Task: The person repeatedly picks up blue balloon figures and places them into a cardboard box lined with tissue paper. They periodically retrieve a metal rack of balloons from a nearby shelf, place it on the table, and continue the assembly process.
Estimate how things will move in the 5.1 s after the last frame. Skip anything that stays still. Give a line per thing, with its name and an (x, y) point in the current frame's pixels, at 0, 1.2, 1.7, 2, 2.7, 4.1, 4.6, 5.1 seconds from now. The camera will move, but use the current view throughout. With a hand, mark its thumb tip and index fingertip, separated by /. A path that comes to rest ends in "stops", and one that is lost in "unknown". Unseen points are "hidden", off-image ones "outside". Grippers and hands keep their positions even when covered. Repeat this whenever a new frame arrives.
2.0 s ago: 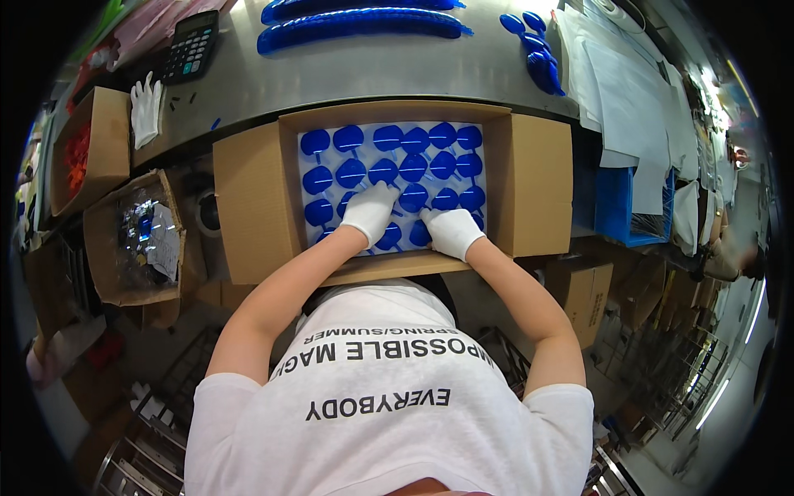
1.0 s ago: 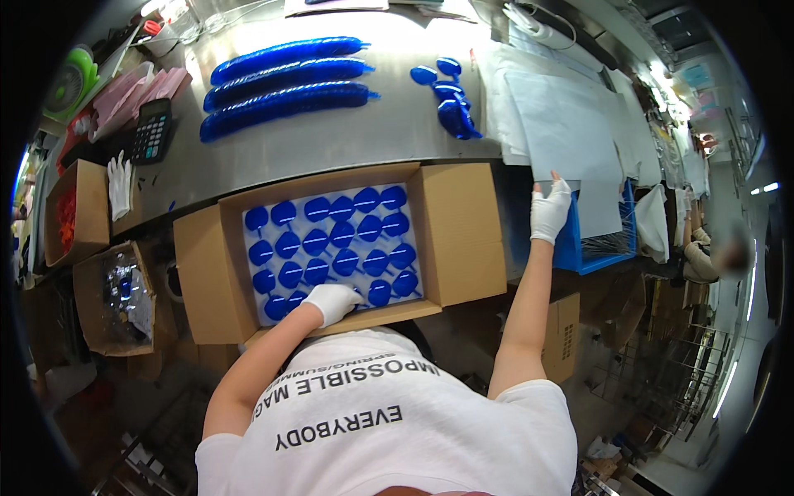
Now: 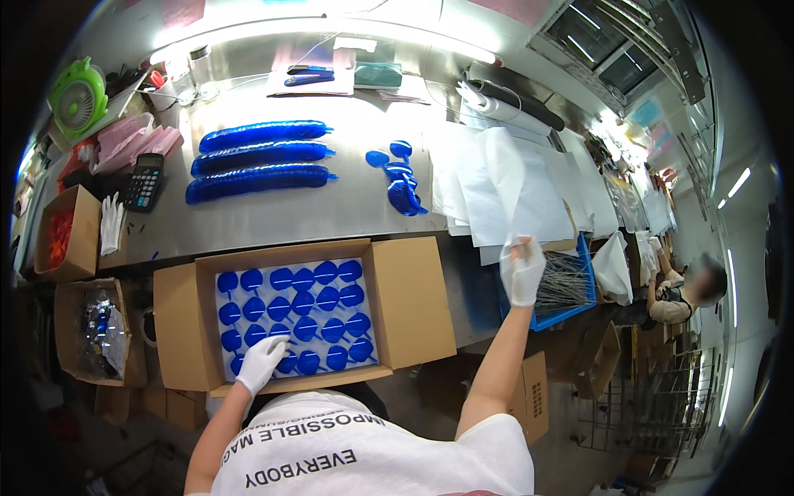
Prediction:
stack of blue lenses: (258, 180) (258, 180) (258, 180) (246, 182) (227, 286) (254, 327) (240, 364) (257, 365)
translucent white sheet: (516, 192) (295, 316) stops
left hand: (283, 344)/(288, 338) (294, 334)/(294, 303) (254, 216)/(233, 184) (233, 206)/(216, 181) (231, 277)/(225, 261) (258, 318)/(258, 308) (240, 339)/(247, 335) (262, 340)/(271, 334)
right hand: (512, 245)/(514, 243) (324, 305)/(325, 279) (349, 175)/(349, 164) (281, 175)/(282, 163) (243, 284)/(247, 286) (269, 338)/(274, 337) (267, 320)/(274, 316) (356, 320)/(368, 313)

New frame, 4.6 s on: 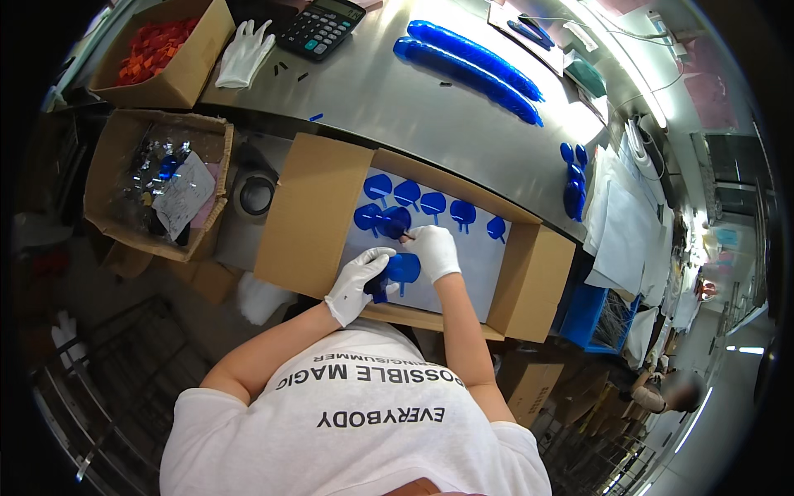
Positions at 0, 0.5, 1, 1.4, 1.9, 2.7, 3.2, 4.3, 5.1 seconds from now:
stack of blue lenses: (376, 284) (392, 290) (397, 266) (391, 272) (392, 271) (390, 252) (364, 225) (392, 256) hidden
left hand: (386, 257)/(392, 254) (407, 266)/(414, 261) (400, 236)/(408, 236) (400, 245)/(403, 243) (404, 246)/(403, 239) (402, 245)/(403, 236) (352, 190)/(366, 190) (406, 242)/(406, 246) (385, 236)/(391, 227)
right hand: (402, 240)/(407, 237) (476, 273)/(485, 271) (436, 254)/(443, 243) (453, 254)/(460, 252) (463, 227)/(468, 226) (397, 273)/(396, 271) (386, 269)/(389, 267) (392, 280)/(391, 278) (445, 309)/(451, 309)

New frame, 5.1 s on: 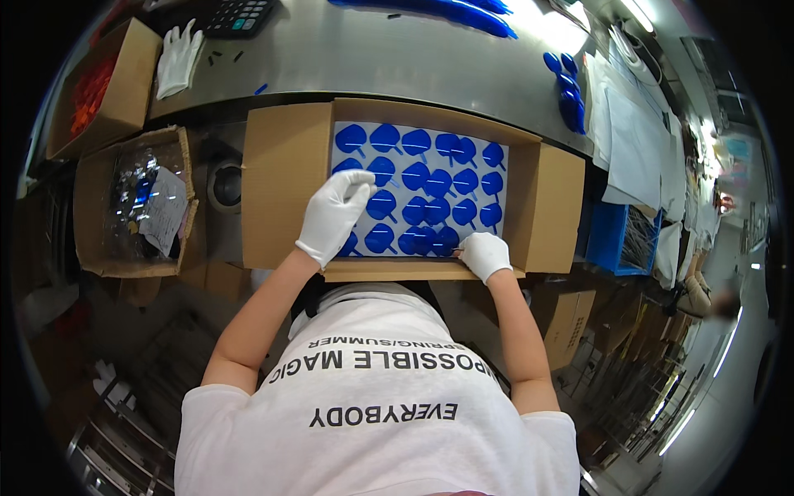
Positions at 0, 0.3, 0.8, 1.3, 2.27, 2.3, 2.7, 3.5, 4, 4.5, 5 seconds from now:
left hand: (367, 189)/(372, 178) (405, 239)/(405, 231) (409, 241)/(412, 235) (407, 245)/(408, 238) (367, 236)/(368, 230) (366, 237)/(367, 230) (359, 237)/(361, 232) (365, 234)/(366, 228) (363, 231)/(364, 228) (362, 230)/(362, 226) (362, 228)/(362, 221)
right hand: (458, 253)/(464, 252) (491, 249)/(494, 251) (457, 223)/(456, 225) (464, 174)/(471, 173) (629, 156)/(625, 160) (633, 151)/(630, 156) (605, 198)/(611, 186) (613, 179)/(614, 179) (610, 168)/(612, 167) (606, 163)/(606, 162) (593, 145)/(590, 150)

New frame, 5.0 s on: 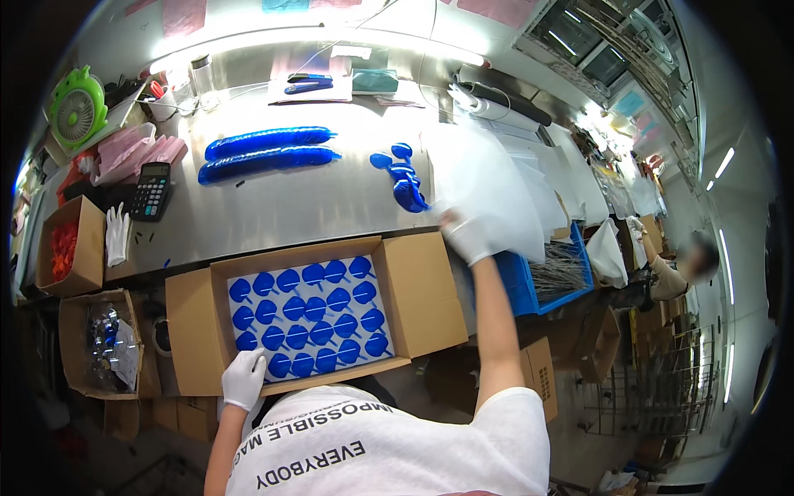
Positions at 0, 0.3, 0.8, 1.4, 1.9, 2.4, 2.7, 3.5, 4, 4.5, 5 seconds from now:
stack of blue lenses: (267, 161) (267, 161) (267, 161) (267, 161) (267, 161) (238, 174) (240, 182) (266, 357) (266, 352) (270, 333) (263, 371)
translucent white sheet: (486, 192) (339, 250) (300, 306) (302, 318) stops
left hand: (261, 359)/(260, 353) (278, 297)/(270, 284) (257, 306)/(236, 292) (319, 341)/(316, 310) (243, 207)/(222, 180) (232, 185)/(226, 162) (228, 200)/(203, 189) (258, 334)/(263, 326) (257, 330)/(261, 321) (267, 321)/(267, 314) (254, 344)/(261, 341)
right hand: (449, 211)/(452, 217) (307, 326)/(308, 320) (342, 308)/(341, 286) (335, 288)/(330, 281) (340, 167)/(342, 140) (234, 162)/(239, 156) (245, 158)/(247, 168) (264, 309)/(269, 311) (353, 277)/(364, 277) (284, 341)/(288, 341) (275, 321)/(284, 320)

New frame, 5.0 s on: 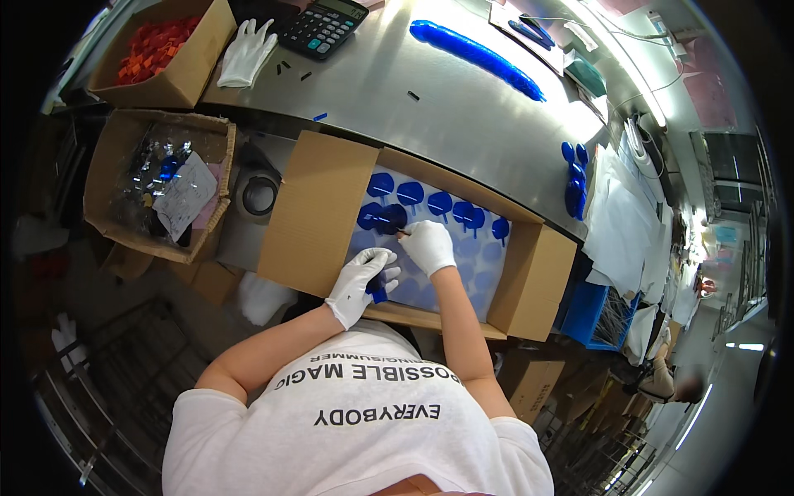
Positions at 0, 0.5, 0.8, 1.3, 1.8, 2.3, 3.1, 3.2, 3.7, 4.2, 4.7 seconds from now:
stack of blue lenses: (376, 286) (393, 266) (396, 257) (354, 222) (367, 231) (390, 264) (366, 225) (373, 228) (425, 265) hidden hidden
left hand: (381, 254)/(387, 253) (404, 254)/(402, 235) (408, 252)/(408, 241) (334, 194)/(354, 190) (368, 211)/(381, 206) (404, 256)/(403, 249) (375, 203)/(385, 199) (386, 212)/(395, 206) (446, 271)/(442, 254) (425, 267)/(426, 252) (361, 256)/(366, 242)
right hand: (399, 234)/(406, 236) (483, 271)/(488, 273) (404, 277)/(404, 276) (386, 266)/(391, 263) (462, 289)/(468, 289) (395, 288)/(397, 285) (454, 311)/(459, 313) (465, 312)/(469, 314) (418, 287)/(418, 281) (478, 256)/(484, 259) (488, 233)/(488, 234)

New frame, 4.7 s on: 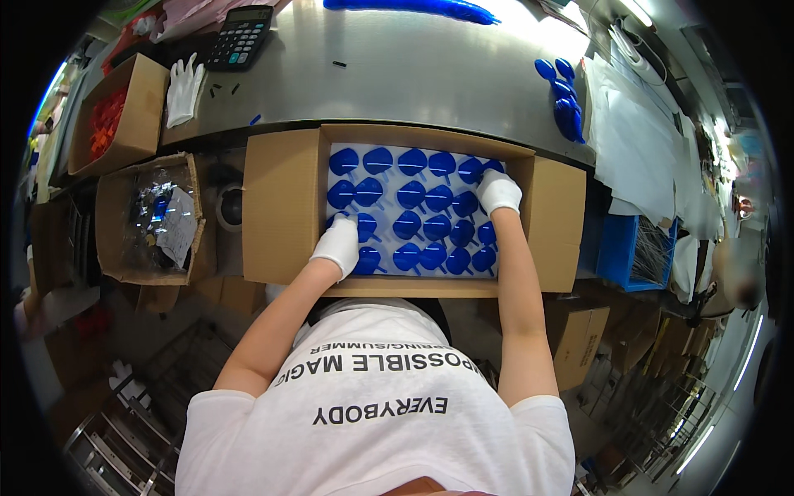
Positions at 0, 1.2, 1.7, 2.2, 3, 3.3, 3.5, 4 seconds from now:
stack of blue lenses: (413, 6) (413, 6) (413, 6) (413, 6) (413, 6) (413, 6) outside (376, 5)
translucent white sheet: (639, 155) (640, 149) (511, 192) (424, 202) (413, 210) stops
left hand: (348, 238)/(352, 222) (343, 238)/(343, 228) (429, 187)/(417, 153) (348, 208)/(337, 179) (429, 240)/(435, 205) (379, 68)/(357, 35) (361, 33)/(331, 9) (371, 39)/(367, 15)
right hand: (484, 181)/(486, 182) (602, 175)/(604, 175) (418, 235)/(421, 231) (467, 228)/(470, 215) (463, 157)/(452, 166) (488, 35)/(491, 24) (493, 28)/(490, 14) (376, 12)/(383, 12)

